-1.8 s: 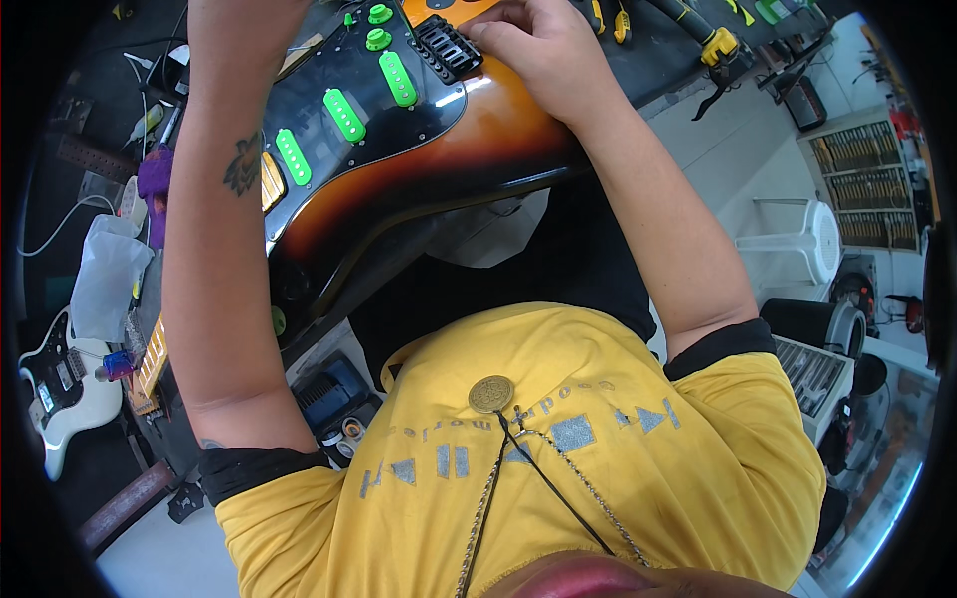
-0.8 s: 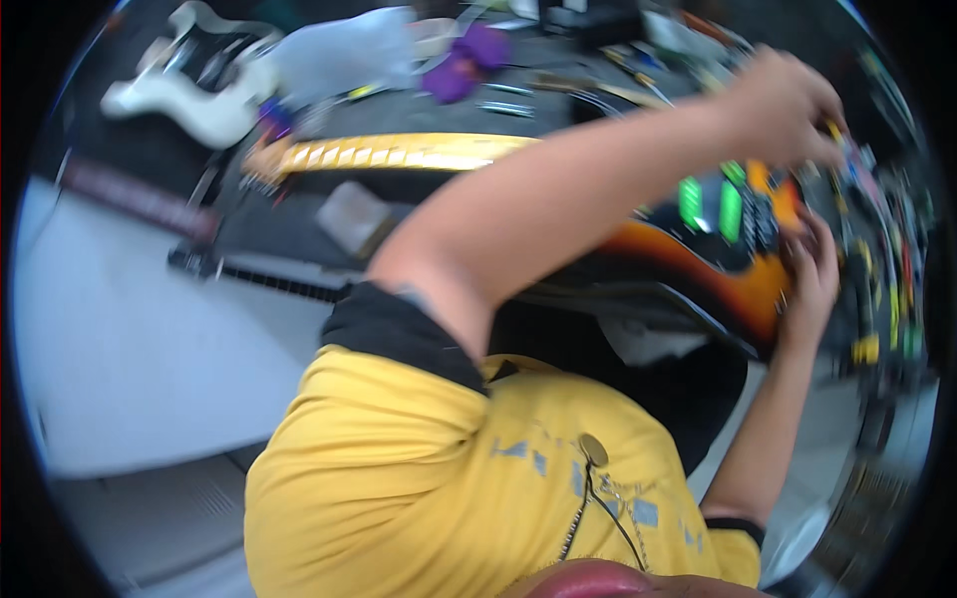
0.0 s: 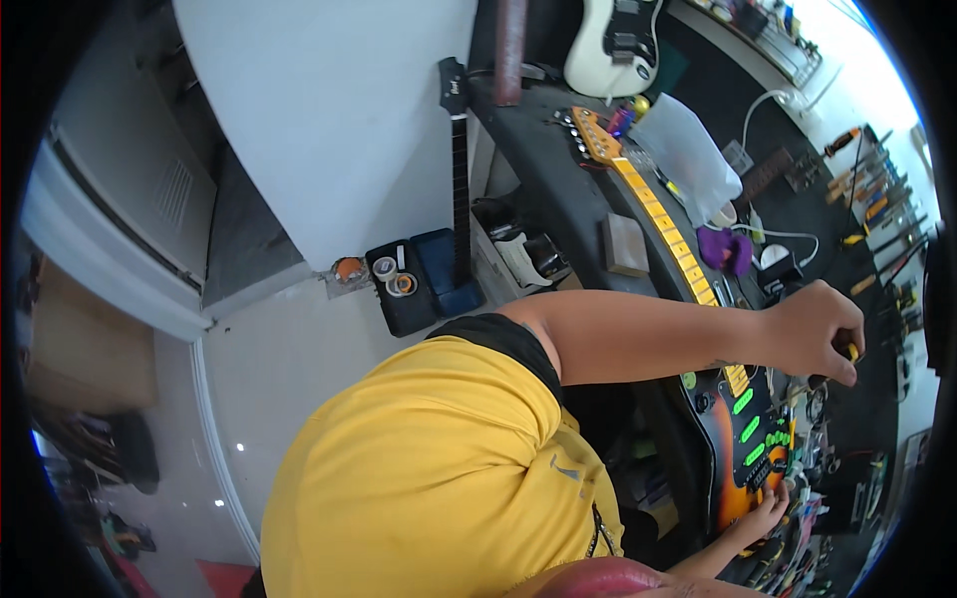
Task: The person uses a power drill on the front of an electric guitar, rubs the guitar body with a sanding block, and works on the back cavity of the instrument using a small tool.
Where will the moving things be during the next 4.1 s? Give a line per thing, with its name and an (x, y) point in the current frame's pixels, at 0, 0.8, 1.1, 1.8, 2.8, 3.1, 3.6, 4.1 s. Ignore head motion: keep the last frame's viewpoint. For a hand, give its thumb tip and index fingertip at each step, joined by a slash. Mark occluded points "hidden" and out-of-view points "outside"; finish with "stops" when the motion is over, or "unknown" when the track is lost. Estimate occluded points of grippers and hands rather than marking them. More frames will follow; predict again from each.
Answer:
yellow and black screwdriver: (849, 353) (840, 329) (797, 332) (690, 239) (700, 271) stops
left hand: (844, 384)/(850, 353) (833, 345)/(832, 309) (822, 280)/(820, 254) (680, 216)/(683, 210) (747, 412)/(726, 407) (552, 544)/(533, 528) (167, 394)/(170, 388) (116, 245)/(118, 242)
right hand: (772, 490)/(781, 480) (769, 478)/(781, 473) (759, 483)/(774, 478) (772, 501)/(778, 492) (777, 484)/(784, 489) (729, 514)/(730, 489) (170, 329)/(177, 299) (141, 156)/(151, 150)

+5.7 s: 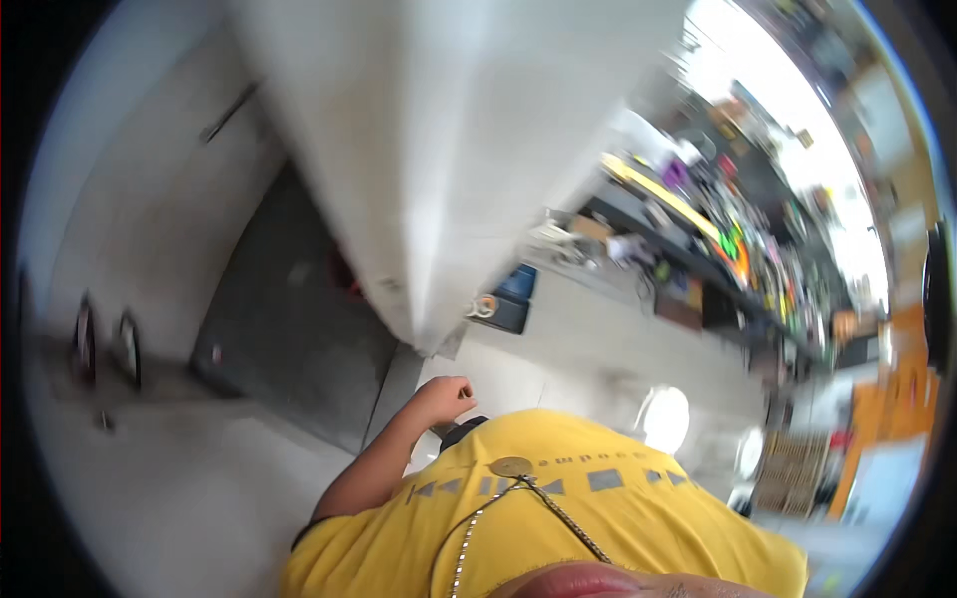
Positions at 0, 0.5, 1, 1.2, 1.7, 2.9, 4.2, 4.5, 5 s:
left hand: (476, 404)/(470, 397) (591, 393)/(583, 386) (631, 341)/(623, 335) (662, 319)/(656, 315) (672, 343)/(666, 342) (653, 342)/(645, 342) (656, 329)/(651, 323) (671, 332)/(666, 325) (657, 327)/(653, 321)
right hand: (633, 463)/(636, 465) (660, 499)/(658, 503) (680, 461)/(675, 467) (694, 440)/(689, 447) (721, 406)/(718, 412) (700, 417)/(700, 422) (734, 269)/(742, 253) (734, 270)/(738, 258) (744, 265)/(745, 257)

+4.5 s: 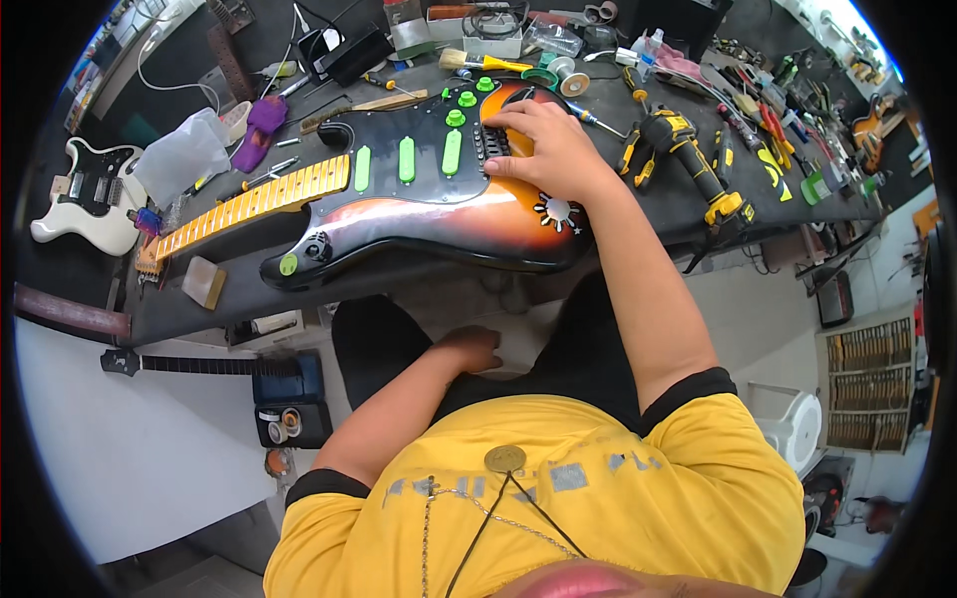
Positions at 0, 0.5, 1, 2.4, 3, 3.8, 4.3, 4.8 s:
small metal tremolo spring: (283, 166) (283, 166) (283, 166) (283, 166) (283, 166) (283, 166) (283, 166) (317, 181)
left hand: (494, 364)/(488, 346) (487, 348)/(481, 337) (489, 355)/(478, 345) (488, 360)/(480, 350) (488, 357)/(478, 351) (489, 358)/(481, 350) (361, 247)/(370, 233) (284, 164)/(283, 154)
right hand: (487, 171)/(491, 123) (511, 129)/(512, 103) (521, 136)/(518, 119) (502, 162)/(490, 131) (508, 161)/(492, 131) (503, 159)/(495, 130) (505, 155)/(504, 131) (502, 142)/(500, 128)

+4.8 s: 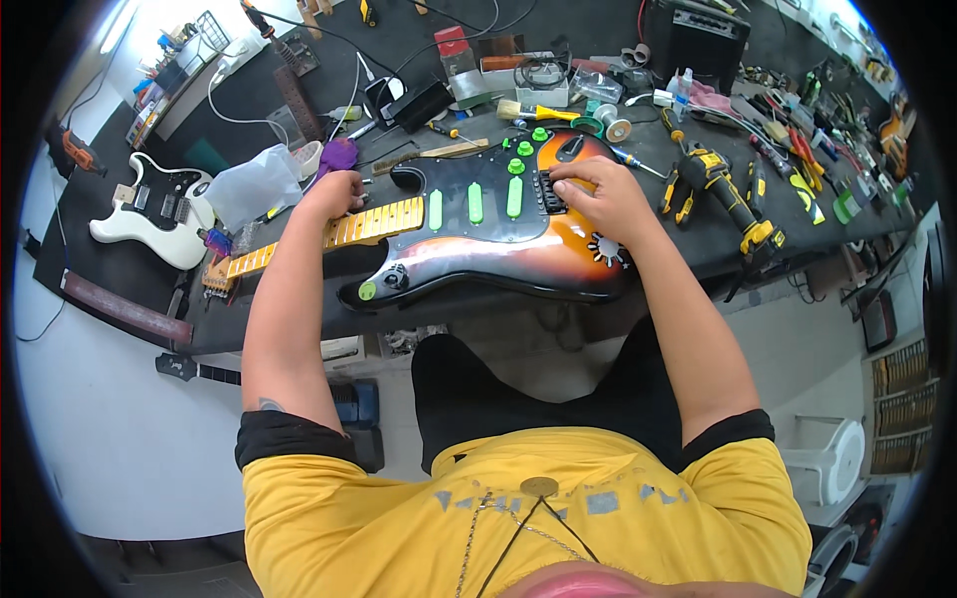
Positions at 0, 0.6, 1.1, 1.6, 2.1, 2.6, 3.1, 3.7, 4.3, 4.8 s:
sunburst electric guitar: (465, 214) (465, 214) (465, 214) (467, 213) (430, 185) (430, 123) stops
small metal tremolo spring: (397, 217) (471, 252) (535, 370) (621, 316) (619, 304) (554, 174) (509, 114) (514, 105) stops
left hand: (362, 199)/(360, 190) (445, 267)/(441, 253) (486, 361)/(480, 336) (395, 320)/(376, 264) (373, 259)/(350, 210) (314, 131)/(305, 144) (306, 117)/(311, 130) (296, 114)/(303, 126) stops
right hand: (563, 189)/(561, 176) (563, 264)/(558, 231) (551, 373)/(545, 356) (617, 323)/(613, 320) (619, 308)/(617, 307) (551, 184)/(552, 174) (511, 110)/(509, 116) (517, 96)/(511, 98) (516, 97)/(522, 96) (511, 99)/(518, 98)

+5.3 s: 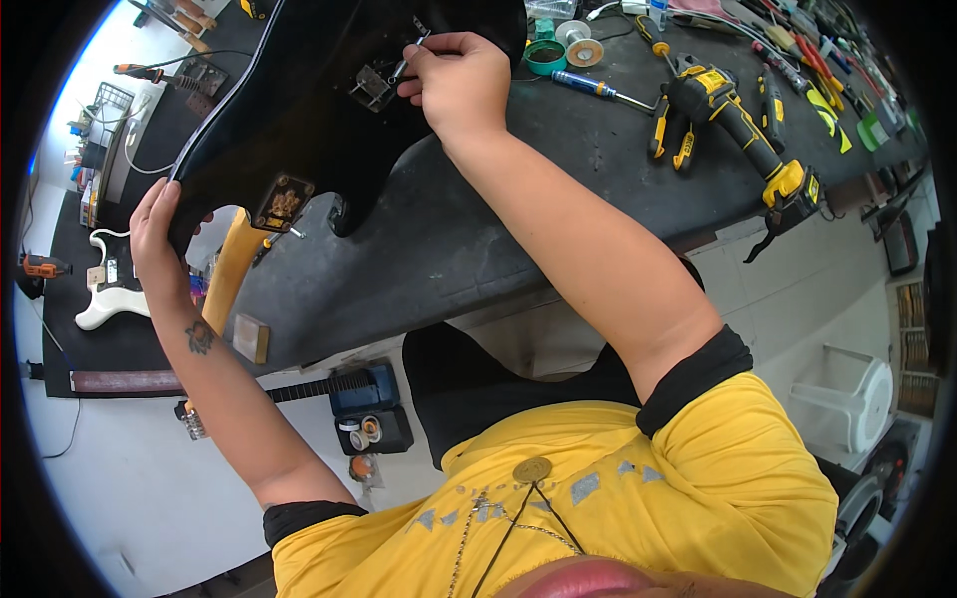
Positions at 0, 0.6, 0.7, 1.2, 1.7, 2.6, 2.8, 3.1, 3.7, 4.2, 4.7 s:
sunburst electric guitar: (326, 117) (336, 111) (338, 111) (333, 98) (351, 112) (370, 120) (369, 122) (367, 122) (370, 124) (364, 124) (372, 118)
left hand: (174, 178)/(195, 182) (251, 122)/(226, 50) (320, 48)/outside (396, 18)/outside (379, 10)/outside (380, 10)/outside (378, 9)/outside (369, 9)/outside (373, 9)/outside (364, 2)/outside (377, 4)/outside
right hand: (415, 49)/(424, 50) (413, 50)/(426, 48) (413, 49)/(424, 47) (401, 54)/(410, 52) (410, 47)/(414, 48) (405, 54)/(409, 58) (407, 51)/(409, 57) (402, 49)/(403, 60) (422, 33)/(403, 56) (421, 25)/(406, 54) (425, 31)/(424, 61)

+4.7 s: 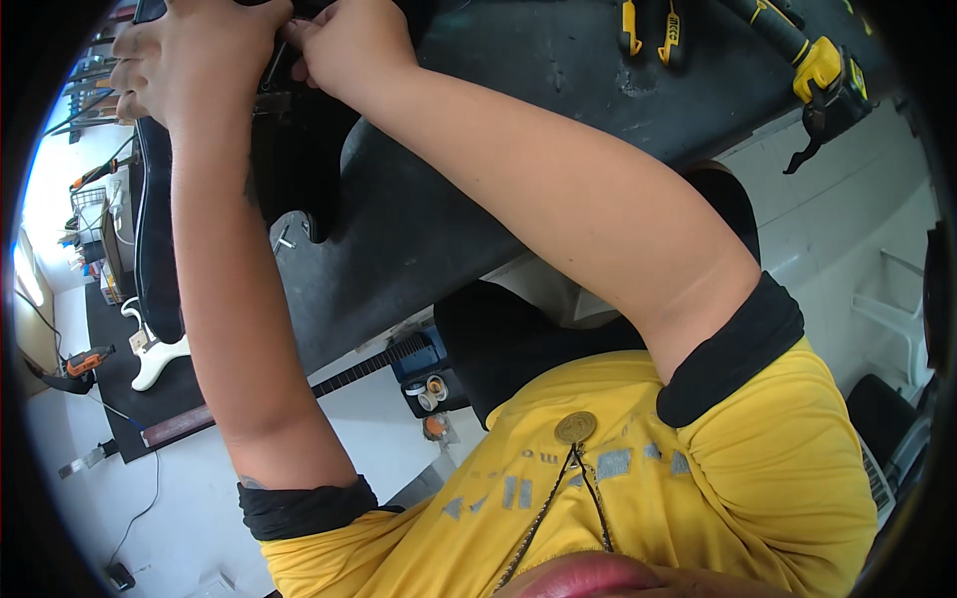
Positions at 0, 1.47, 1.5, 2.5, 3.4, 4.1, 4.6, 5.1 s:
sunburst electric guitar: (277, 138) (258, 172) (258, 173) (233, 145) (234, 161) (233, 163) (234, 172) (225, 173)
small metal tremolo spring: (277, 60) (287, 63) (286, 64) (291, 59) (301, 59) stops
right hand: (285, 26)/(307, 52) (275, 58)/(287, 89) (273, 59)/(286, 91) (281, 67)/(295, 86) (289, 72)/(297, 85) (284, 73)/(291, 92) (290, 68)/(298, 85) (297, 80)/(308, 89)

